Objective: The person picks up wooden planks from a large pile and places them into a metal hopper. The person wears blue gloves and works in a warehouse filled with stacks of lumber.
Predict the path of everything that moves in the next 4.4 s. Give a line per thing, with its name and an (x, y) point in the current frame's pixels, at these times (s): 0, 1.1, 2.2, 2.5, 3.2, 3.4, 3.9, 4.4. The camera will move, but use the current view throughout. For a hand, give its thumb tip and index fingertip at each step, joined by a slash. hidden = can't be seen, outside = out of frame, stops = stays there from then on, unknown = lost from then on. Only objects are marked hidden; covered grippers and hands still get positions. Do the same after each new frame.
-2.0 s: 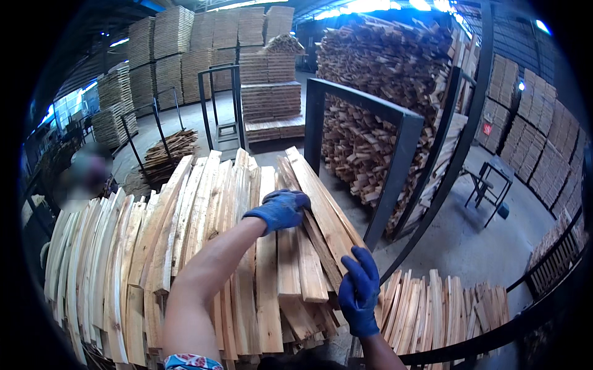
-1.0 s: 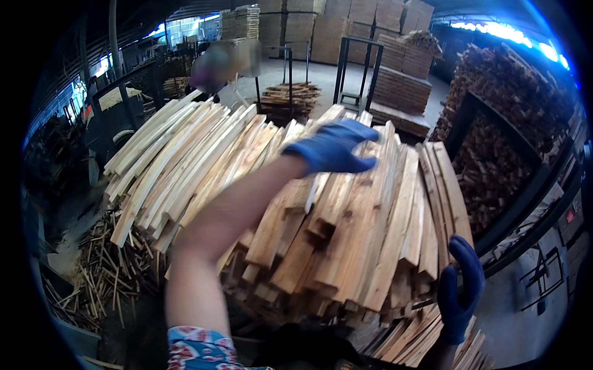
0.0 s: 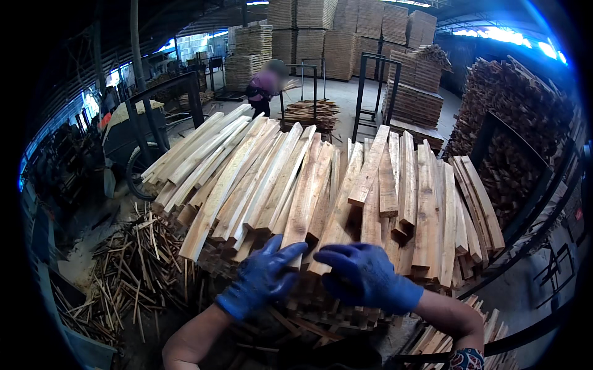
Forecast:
long pale wooden plank: (276, 174) (271, 178) (381, 111) (500, 129) (487, 118) (488, 116) (494, 113) (507, 114)
long reddish-tan wooden plank: (302, 196) (373, 141) (388, 130) (505, 141) (518, 153) (529, 159) (525, 147) (524, 139)
left hand: (298, 275)/(304, 244) (267, 218)/(271, 203) (343, 273)/(343, 232) (477, 146)/(469, 117) (494, 102)/(487, 87) (494, 99)/(487, 82) (495, 121)/(491, 113) (490, 141)/(487, 138)
right hand: (327, 275)/(319, 253) (383, 136)/(364, 130) (402, 108)/(404, 87) (507, 123)/(511, 95) (506, 176)/(515, 161) (512, 180)/(516, 168) (489, 195)/(491, 180) (483, 195)/(485, 184)

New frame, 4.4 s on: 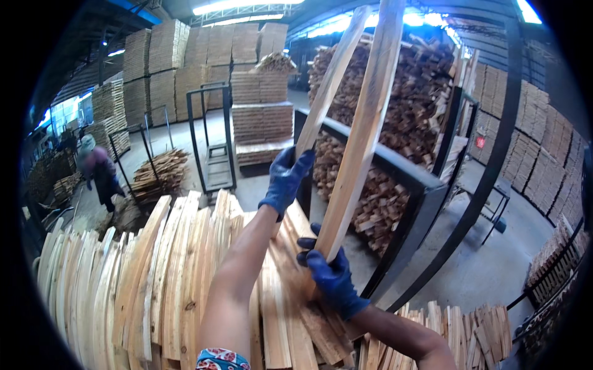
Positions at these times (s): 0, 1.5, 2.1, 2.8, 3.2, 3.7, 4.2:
long pale wooden plank: (322, 102) (309, 102) (291, 148) stops
long reddish-tan wooden plank: (365, 129) (357, 128) (353, 171) (342, 189) stops
wide knotty wooden plank: hidden hidden (199, 327) (199, 327) (199, 327) (208, 314) (220, 295)
left hand: (310, 155)/(309, 150) (306, 165)/(290, 155) (223, 186)/(213, 170) (142, 296)/(135, 267) (134, 317)/(133, 295) outside/(166, 355) (210, 316)/(234, 306)
right hand: (310, 255)/(316, 229) (301, 242)/(305, 228) (314, 239)/(317, 229) outside outside outside outside

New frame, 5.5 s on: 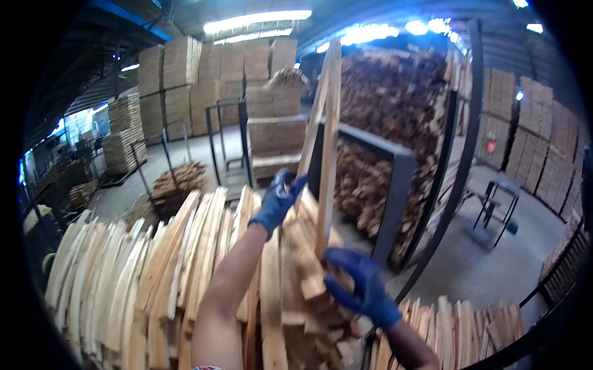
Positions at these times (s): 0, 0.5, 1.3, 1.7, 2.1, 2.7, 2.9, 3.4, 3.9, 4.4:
long pale wooden plank: (315, 116) (315, 116) (324, 123) (329, 122) (331, 124) (319, 140) (320, 133) (326, 119) (333, 116) (331, 114)
long reddish-tan wooden plank: (330, 143) (350, 136) (373, 117) (370, 120) (360, 131) stops
left hand: (308, 187)/(293, 178) (355, 205)/(346, 197) (363, 222)/(349, 200) (368, 223)/(351, 193) (348, 235)/(342, 203) (316, 233)/(300, 219) (313, 232)/(303, 219) (311, 234)/(298, 220) (312, 233)/(301, 218) (311, 180)/(293, 165)
right hand: (331, 279)/(333, 254) (449, 233)/(441, 219) (303, 179)/(305, 163) (310, 173)/(314, 155) (308, 177)/(310, 168) (298, 188)/(300, 177) (297, 191)/(299, 181) (299, 195)/(302, 183) (359, 199)/(355, 193) (314, 172)/(310, 163)

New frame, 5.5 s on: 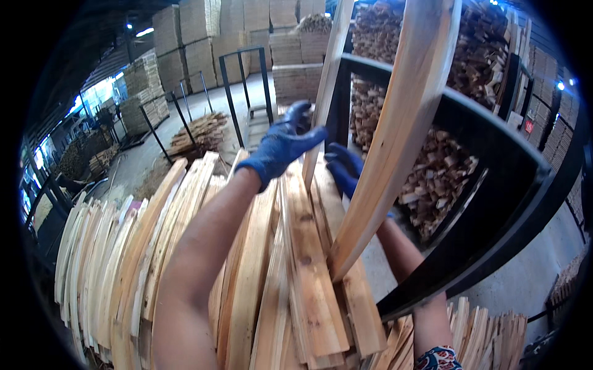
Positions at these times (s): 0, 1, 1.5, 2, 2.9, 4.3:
wide knotty wooden plank: (309, 250) (304, 243) (302, 237) (286, 266) stops
bundle of wooden planks: hidden (151, 257) (151, 257) (151, 257) (134, 314) hidden
left hand: (327, 131)/(313, 106) (324, 238)/(298, 203) (334, 237)/(310, 200) (134, 254)/(134, 234) (134, 330)/(130, 305) unknown
right hand: (334, 167)/(336, 149) (305, 344)/(313, 314) (311, 342)/(321, 323) (148, 330)/(162, 281) (114, 343)/(116, 313) unknown

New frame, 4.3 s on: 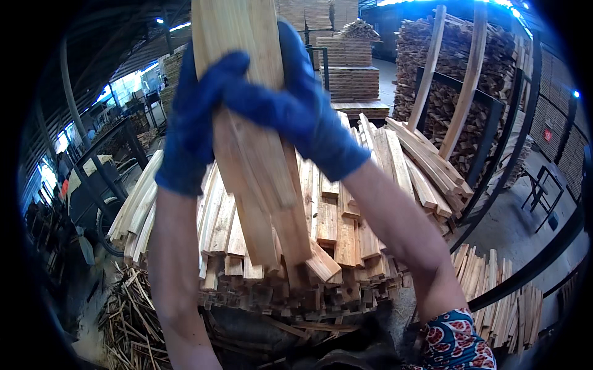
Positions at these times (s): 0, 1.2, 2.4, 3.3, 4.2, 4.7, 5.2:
bundle of wooden planks: (250, 106) (422, 129) (433, 139) stops
short knotty wooden plank: (315, 257) (315, 257) (315, 257) (384, 129) (420, 144) stops
pale speckled wooden plank: hidden hidden hidden hidden hidden (327, 160) (322, 171)
small bunch of tan planks: hidden hidden hidden hidden hidden (351, 159) (339, 172)
left hand: (226, 82)/(226, 57) (416, 110)/(410, 113) (308, 180)/(282, 159) (373, 106)/(360, 97) (391, 119)/(379, 111) (333, 166)/(320, 157) (326, 173)/(329, 169)
right hand: (231, 114)/(271, 35) (448, 115)/(443, 104) (429, 226)/(416, 196) (487, 151)/(486, 125) (483, 200)/(481, 173) (347, 185)/(348, 164) (324, 194)/(329, 166)

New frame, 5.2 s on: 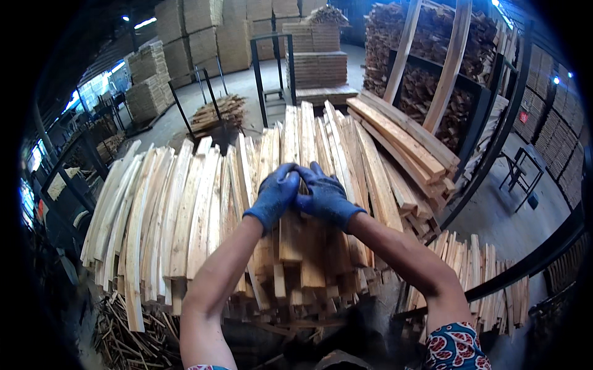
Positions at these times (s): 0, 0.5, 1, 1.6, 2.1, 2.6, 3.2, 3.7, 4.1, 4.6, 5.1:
pale speckled wooden plank: (290, 171) (281, 176) (267, 197) (252, 212) (252, 226) (261, 74) (235, 61) (387, 105) (391, 132) (393, 130) (398, 105)
small bunch of tan planks: (309, 171) (299, 178) (295, 201) (267, 229) (284, 246) (303, 107) (288, 76) (433, 88) (434, 98) (425, 128) (438, 144)
left hand: (294, 173)/(298, 167) (285, 198)/(288, 175) (270, 234)/(275, 208) (232, 271)/(247, 250) (261, 310)/(265, 275) (282, 205)/(268, 153) (273, 166)/(262, 143) (397, 76)/(394, 77) (394, 118)/(382, 119) (395, 131)/(396, 126) (397, 89)/(393, 95)
right hand: (293, 198)/(298, 165) (276, 211)/(283, 180) (282, 229)/(303, 192) (260, 253)/(277, 218) (278, 223)/(266, 230) (287, 118)/(271, 91) (283, 145)/(286, 113) (408, 57)/(405, 66) (421, 84)/(417, 76) (412, 116)/(414, 115) (430, 62)/(423, 55)

